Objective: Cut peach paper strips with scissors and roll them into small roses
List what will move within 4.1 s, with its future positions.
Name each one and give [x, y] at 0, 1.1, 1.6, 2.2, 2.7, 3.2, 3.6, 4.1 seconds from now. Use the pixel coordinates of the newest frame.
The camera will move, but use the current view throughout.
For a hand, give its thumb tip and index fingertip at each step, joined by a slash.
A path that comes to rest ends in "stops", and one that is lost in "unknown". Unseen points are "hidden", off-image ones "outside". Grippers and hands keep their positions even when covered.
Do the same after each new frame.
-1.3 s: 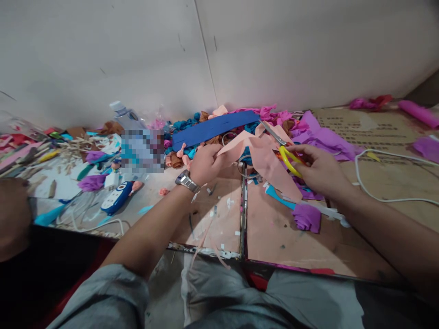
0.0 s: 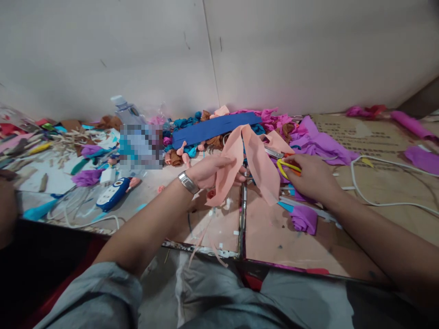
yellow and orange handled scissors: [283, 162] [297, 161] stops
wide peach paper strip: [247, 154] [245, 165] [247, 163] [252, 157] [256, 156] [258, 158] stops
rolled peach paper rose: hidden [234, 201] [234, 201] [245, 191] [248, 189] [253, 193] stops
left hand: [237, 158]/[243, 158] [245, 161]/[240, 157] [243, 162]/[239, 156] [256, 197]/[246, 190] [254, 194]/[243, 194] [257, 199]/[255, 201] [258, 198]/[252, 202] [260, 194]/[261, 197]
right hand: [285, 168]/[281, 163] [262, 211]/[250, 183] [262, 205]/[255, 193] [270, 182]/[265, 182] [272, 180]/[268, 180] [264, 199]/[256, 192] [266, 195]/[263, 197] [267, 195]/[266, 196]

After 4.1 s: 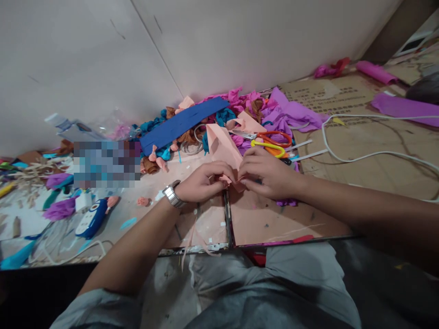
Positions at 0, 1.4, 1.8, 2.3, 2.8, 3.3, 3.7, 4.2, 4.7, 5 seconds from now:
rolled peach paper rose: [227, 180] [232, 178] [235, 178] [241, 170] [244, 175] [240, 182] [248, 176] [249, 181] [244, 181] [243, 183]
left hand: [233, 183]/[237, 186] [235, 186]/[238, 158] [235, 186]/[240, 159] [235, 182]/[238, 157] [235, 179]/[237, 178] [234, 178]/[231, 173] [235, 177]/[235, 174] [234, 178]/[235, 176] [231, 176]/[231, 163] [233, 180]/[237, 172]
right hand: [243, 181]/[242, 183] [243, 182]/[233, 171] [245, 174]/[239, 175] [250, 160]/[248, 159] [247, 164]/[247, 162] [242, 175]/[244, 172] [241, 171]/[247, 161] [239, 180]/[243, 170] [243, 176]/[239, 177] [244, 175]/[240, 178]

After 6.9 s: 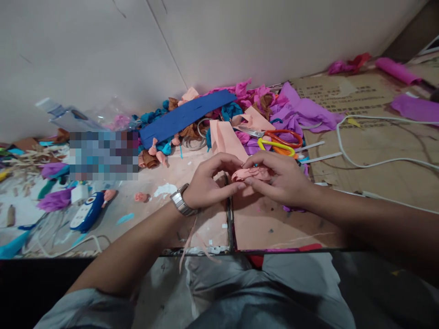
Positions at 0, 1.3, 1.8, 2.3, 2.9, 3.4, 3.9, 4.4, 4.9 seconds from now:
rolled peach paper rose: [248, 175] [242, 174] [243, 175] [245, 180] [241, 178] [240, 174] [239, 172] [238, 176] [238, 175]
left hand: [243, 189]/[241, 167] [241, 183]/[240, 164] [237, 183]/[237, 161] [244, 187]/[243, 170] [243, 186]/[244, 173] [239, 181]/[240, 168] [239, 182]/[237, 165] [238, 184]/[238, 171] [236, 180]/[235, 169]
right hand: [249, 181]/[245, 170] [244, 182]/[245, 167] [252, 179]/[250, 166] [245, 187]/[245, 179] [244, 178]/[248, 175] [248, 171]/[252, 170] [250, 169]/[254, 166] [245, 181]/[244, 172] [244, 182]/[245, 174]

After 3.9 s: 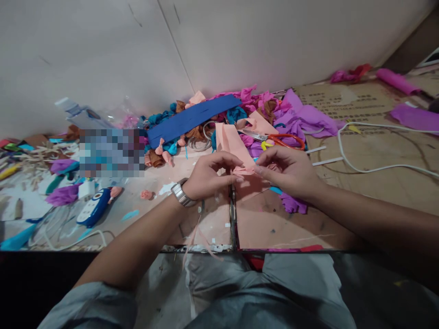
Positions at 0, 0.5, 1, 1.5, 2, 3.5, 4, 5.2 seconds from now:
rolled peach paper rose: [244, 172] [243, 175] [243, 175] [246, 179] [248, 177] [245, 175] [244, 175] [239, 164]
left hand: [243, 182]/[241, 165] [243, 184]/[243, 171] [241, 180]/[241, 169] [243, 181]/[248, 185] [237, 179]/[249, 176] [248, 177]/[246, 167] [248, 177]/[243, 169] [243, 164]/[241, 156]
right hand: [255, 169]/[258, 167] [249, 180]/[248, 172] [249, 182]/[249, 174] [252, 181]/[246, 177] [252, 181]/[248, 176] [248, 177]/[251, 172] [253, 176]/[248, 172] [239, 203]/[250, 184]

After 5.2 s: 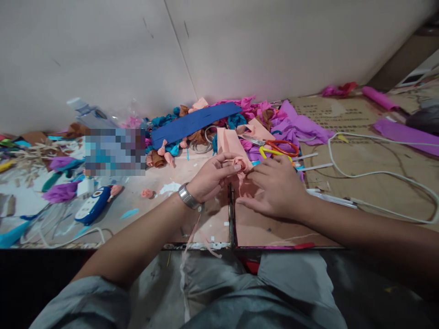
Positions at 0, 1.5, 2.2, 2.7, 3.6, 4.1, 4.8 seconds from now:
rolled peach paper rose: [239, 165] [242, 166] [231, 157] [225, 155] [236, 167] [238, 170] [242, 190]
left hand: [243, 166]/[241, 158] [244, 169]/[244, 162] [233, 157]/[230, 148] [230, 153]/[228, 145] [243, 166]/[236, 160] [242, 168]/[240, 165] [249, 197]/[243, 180]
right hand: [238, 202]/[249, 185] [246, 179]/[245, 160] [256, 171]/[241, 158] [260, 163]/[250, 161] [250, 174]/[245, 171] [250, 177]/[250, 175] [249, 186]/[244, 184]

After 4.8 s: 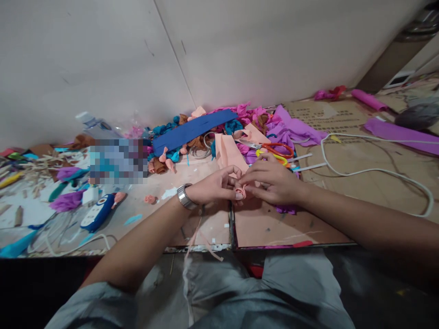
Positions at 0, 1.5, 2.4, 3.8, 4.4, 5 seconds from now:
rolled peach paper rose: [239, 192] [240, 187] [239, 186] [239, 194] [243, 178] [236, 173]
left hand: [246, 198]/[241, 182] [243, 190]/[240, 183] [243, 187]/[237, 177] [246, 195]/[243, 180] [245, 182]/[240, 178] [242, 173]/[237, 171]
right hand: [246, 187]/[241, 186] [255, 174]/[254, 175] [254, 189]/[244, 189] [245, 197]/[235, 193] [244, 183]/[246, 180] [246, 180]/[246, 180]

